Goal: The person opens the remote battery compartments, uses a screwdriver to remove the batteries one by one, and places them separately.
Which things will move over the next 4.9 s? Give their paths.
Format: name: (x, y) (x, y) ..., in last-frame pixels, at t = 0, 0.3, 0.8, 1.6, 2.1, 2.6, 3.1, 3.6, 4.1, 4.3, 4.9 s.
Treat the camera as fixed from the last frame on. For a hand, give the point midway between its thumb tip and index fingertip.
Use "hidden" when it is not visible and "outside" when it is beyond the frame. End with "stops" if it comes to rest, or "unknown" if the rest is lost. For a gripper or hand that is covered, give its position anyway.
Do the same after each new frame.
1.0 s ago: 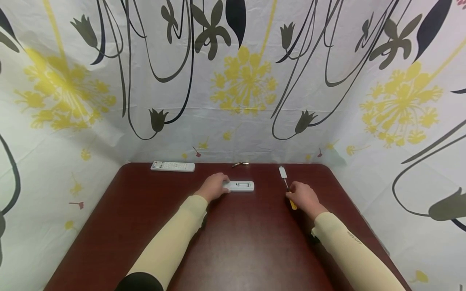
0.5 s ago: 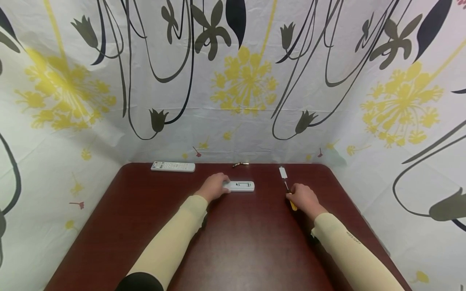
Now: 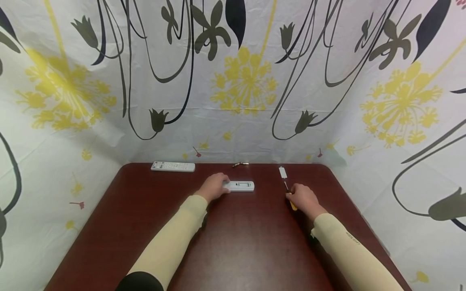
left hand: (234, 187) (234, 187) (232, 184) (214, 189) (207, 191) (188, 181) (173, 169) (173, 165) (173, 165) (172, 167) (171, 171)
right hand: (294, 196) (294, 196) (289, 189) (257, 188) (256, 190) (257, 191) (257, 192) stops

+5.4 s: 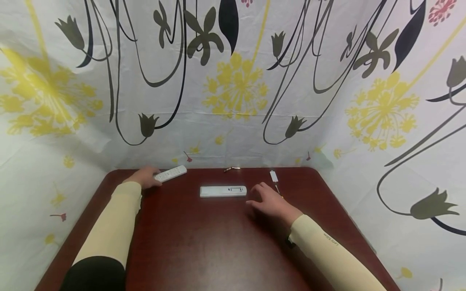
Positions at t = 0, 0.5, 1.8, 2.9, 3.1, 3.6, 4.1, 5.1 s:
white remote control with blue and yellow batteries: (166, 175) (166, 176) (180, 175) (203, 185) (207, 186) (212, 188) (220, 191) (224, 193)
left hand: (164, 180) (165, 178) (178, 178) (200, 187) (203, 189) (209, 191) (217, 193) (224, 195)
right hand: (253, 199) (254, 200) (254, 199) (251, 198) (250, 197) (248, 195) (245, 193) (235, 195)

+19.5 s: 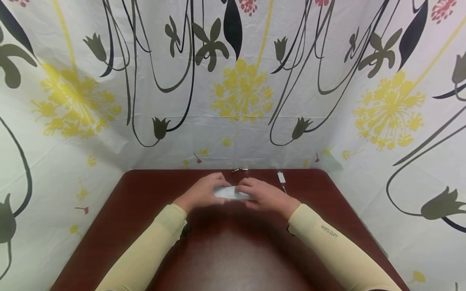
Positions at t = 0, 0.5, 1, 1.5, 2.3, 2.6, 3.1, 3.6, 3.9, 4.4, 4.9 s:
white battery cover: (244, 193) (244, 194) (243, 191) hidden hidden hidden (243, 187) (246, 182) (254, 178) (269, 174) (279, 170)
right hand: (244, 197) (244, 198) (241, 193) (241, 193) (239, 191) (239, 191) (241, 189) (246, 183) (253, 179) (268, 175) (280, 171)

